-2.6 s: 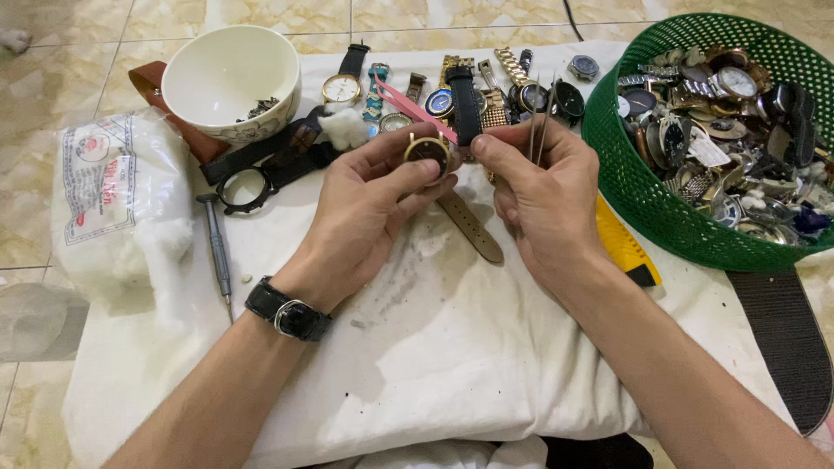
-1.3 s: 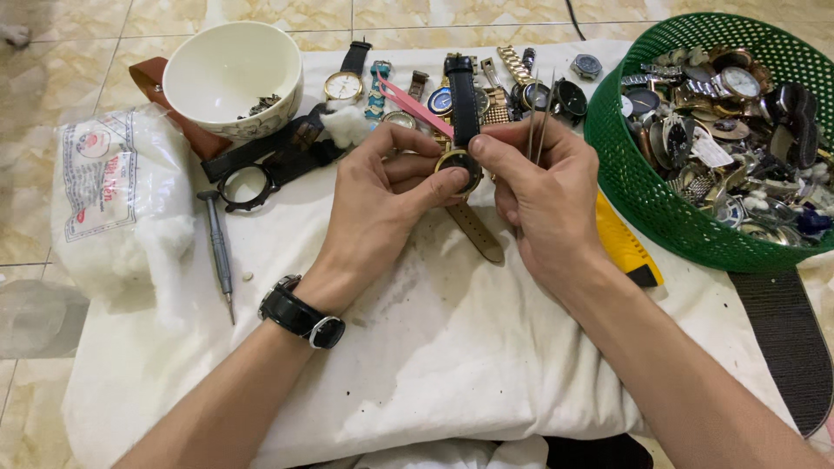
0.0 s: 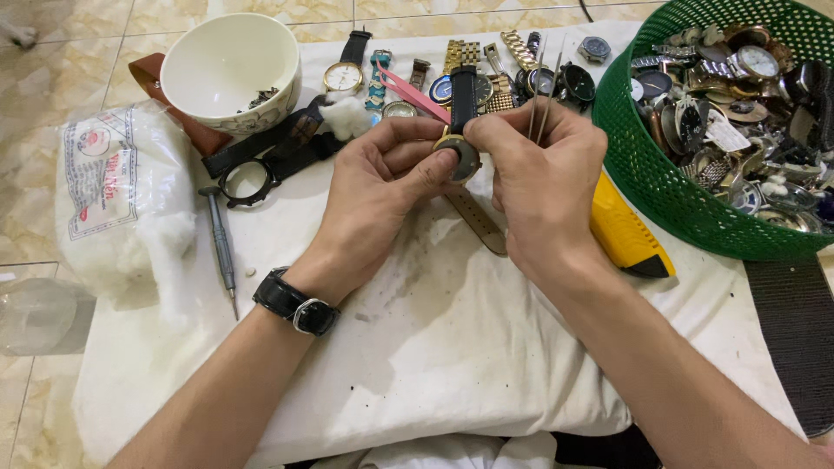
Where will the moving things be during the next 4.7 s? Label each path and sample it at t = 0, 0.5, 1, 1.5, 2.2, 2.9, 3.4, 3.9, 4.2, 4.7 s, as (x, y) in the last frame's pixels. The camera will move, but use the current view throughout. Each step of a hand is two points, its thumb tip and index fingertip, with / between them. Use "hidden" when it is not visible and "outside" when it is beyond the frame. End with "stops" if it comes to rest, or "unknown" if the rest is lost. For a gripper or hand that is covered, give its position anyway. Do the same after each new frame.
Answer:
metal tweezers: (541, 104) (538, 103) (537, 104) (530, 110) (527, 113) (526, 118) (528, 120) (521, 132) (519, 139) (522, 141)
left hand: (449, 156)/(443, 133) (449, 156)/(443, 133) (449, 158)/(440, 134) (450, 155)/(437, 135) (452, 156)/(438, 135) (458, 158)/(439, 131) (460, 159)/(440, 112) (455, 160)/(450, 107) stops
right hand: (475, 120)/(493, 140) (477, 124)/(484, 134) (476, 124)/(481, 130) (468, 119)/(475, 125) (475, 120)/(479, 124) (467, 120)/(483, 125) (468, 119)/(492, 130) (468, 118)/(489, 126) stops

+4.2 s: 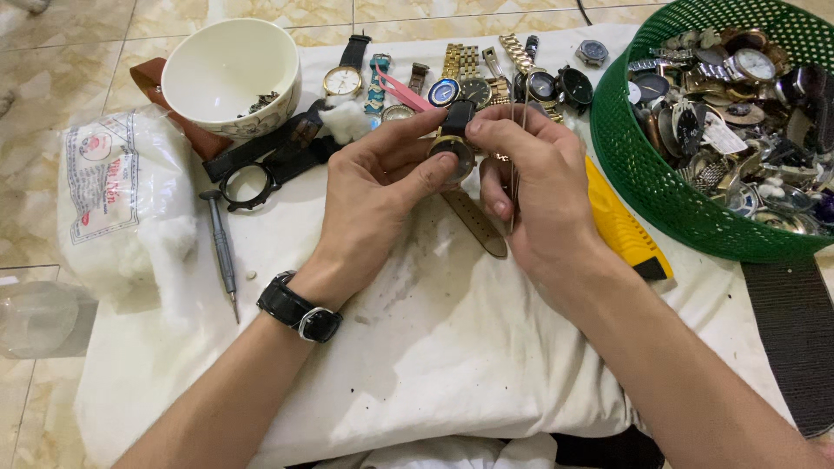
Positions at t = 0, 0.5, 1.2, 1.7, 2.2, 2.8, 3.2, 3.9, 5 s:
gold watch case with black dial: (450, 158) (450, 158) (452, 158) (453, 161) (451, 156) (452, 155) (422, 163) (371, 157) (353, 154)
black leather watch strap: (457, 117) (458, 118) (466, 120) (473, 103) (477, 102) (481, 77) (471, 84) (472, 84) (461, 121)
metal tweezers: (516, 143) (519, 145) (524, 148) (516, 148) (518, 148) (515, 145) (548, 86) (499, 23) (521, 41)
left hand: (453, 161)/(447, 116) (452, 162)/(448, 114) (450, 159)/(453, 115) (452, 160)/(455, 113) (450, 154)/(454, 103) (446, 156)/(453, 110) (423, 155)/(438, 126) (435, 144)/(422, 142) (411, 119)/(408, 123)
right hand: (473, 127)/(486, 128) (478, 119)/(488, 125) (482, 127)/(496, 121) (482, 119)/(485, 134) (478, 124)/(489, 134) (483, 134)/(454, 111) (487, 102)/(495, 106) (497, 46)/(520, 68) (487, 92)/(487, 94)

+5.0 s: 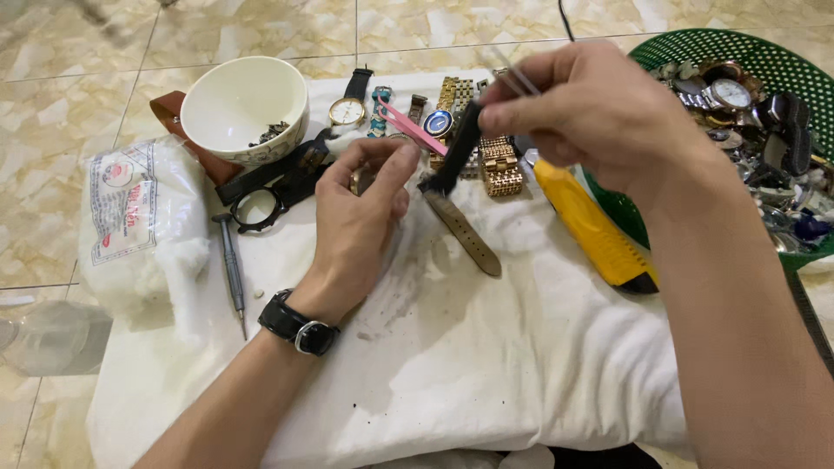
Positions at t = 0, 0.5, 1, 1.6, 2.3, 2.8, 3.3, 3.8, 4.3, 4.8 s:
gold watch case with black dial: (358, 180) (384, 190) (378, 187) (381, 188) (373, 185) (373, 184) (372, 180) (389, 181) (410, 169) (405, 162)
black leather watch strap: (459, 149) (468, 201) (464, 184) (465, 192) (457, 182) (458, 183) (467, 169) stops
metal tweezers: (511, 78) (486, 129) (492, 127) (485, 146) (484, 149) (483, 148) (504, 124) stops
left hand: (412, 148)/(410, 151) (449, 179)/(447, 165) (439, 176)/(435, 170) (444, 178)/(440, 170) (432, 169)/(429, 164) (433, 169)/(430, 163) (412, 195)/(391, 166) (423, 192)/(422, 180) (435, 177)/(411, 161) (418, 163)/(415, 131)
right hand: (482, 122)/(481, 124) (463, 159)/(449, 159) (455, 146)/(451, 138) (459, 152)/(441, 146) (444, 155)/(447, 147) (443, 157)/(441, 152) (456, 145)/(460, 148) (461, 139)/(458, 143) stops

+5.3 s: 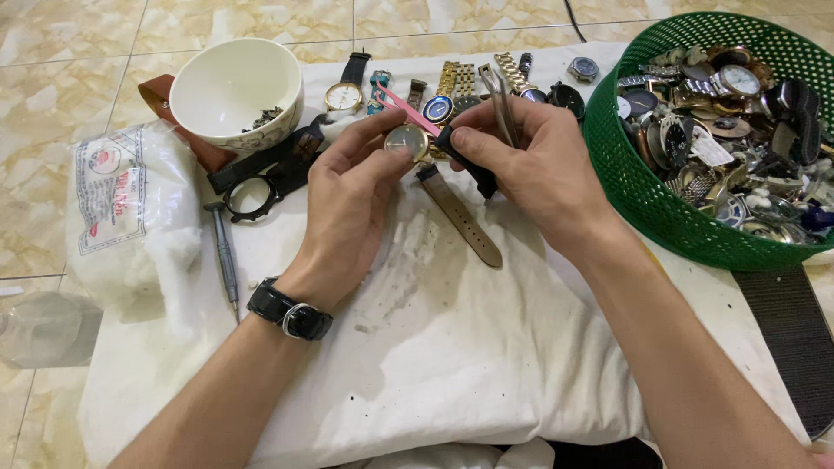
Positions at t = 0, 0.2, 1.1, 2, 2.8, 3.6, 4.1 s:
black leather watch strap: (470, 163) (471, 164) (470, 163) (469, 144) stops
metal tweezers: (500, 107) (500, 108) (496, 112) (494, 132) (499, 135) (497, 136) (492, 137)
left hand: (410, 151)/(404, 115) (411, 162)/(403, 106) (425, 169)/(410, 109) (429, 169)/(411, 98) (431, 170)/(413, 99) stops

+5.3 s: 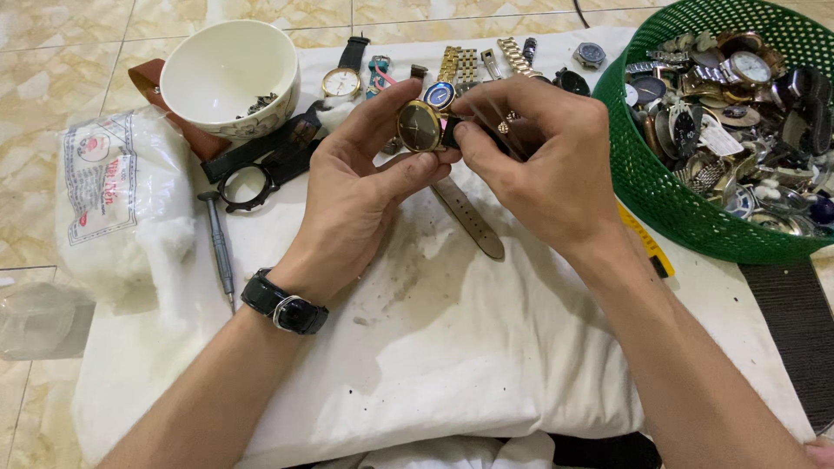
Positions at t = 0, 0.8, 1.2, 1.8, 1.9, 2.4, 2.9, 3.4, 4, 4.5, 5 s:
gold watch case with black dial: (420, 126) (422, 128) (423, 128) (418, 138) (418, 140) (410, 146) (405, 144) (403, 150) stops
black leather watch strap: (474, 132) (476, 133) (476, 133) (456, 143) (456, 146) (469, 148) (460, 146) (447, 149) stops
metal tweezers: (494, 125) (498, 121) (498, 114) (490, 126) (485, 127) (474, 138) (488, 92) (468, 155) (475, 159) (469, 156) (468, 157)
left hand: (437, 162)/(419, 89) (439, 161)/(421, 89) (439, 162)/(424, 88) (429, 148)/(422, 110) (430, 149)/(422, 115) (432, 149)/(420, 126) (429, 146)/(412, 122) (429, 149)/(410, 128) stops
right hand: (467, 123)/(456, 116) (470, 124)/(461, 122) (463, 124)/(457, 123) (456, 134)/(451, 133) (456, 135)/(451, 136) (453, 145)/(448, 138) (477, 108)/(462, 86) (466, 158)/(465, 160) (473, 158)/(472, 162) (473, 159)/(469, 167) (471, 163)/(465, 168)

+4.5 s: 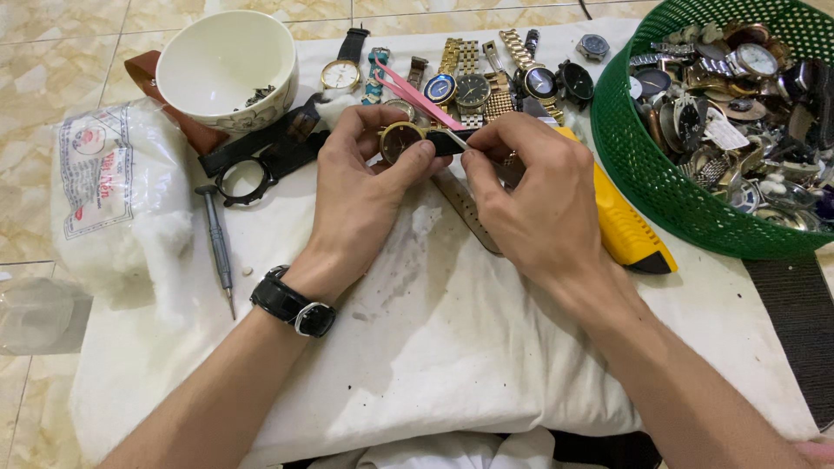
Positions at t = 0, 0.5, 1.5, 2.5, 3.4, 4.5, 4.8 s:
black leather watch strap: (451, 142) (450, 143) (450, 143) (453, 140) (460, 125) (473, 158) (475, 161)
left hand: (431, 143)/(408, 123) (432, 144)/(409, 122) (428, 145)/(406, 126) (409, 125)/(414, 123) (434, 146)/(414, 122) (433, 142)/(417, 118) (421, 131)/(418, 118)
right hand: (473, 152)/(469, 159) (472, 155)/(465, 160) (470, 152)/(467, 156) (475, 150)/(466, 155) (467, 155)/(462, 158) (449, 163)/(443, 133) (455, 163)/(448, 130)

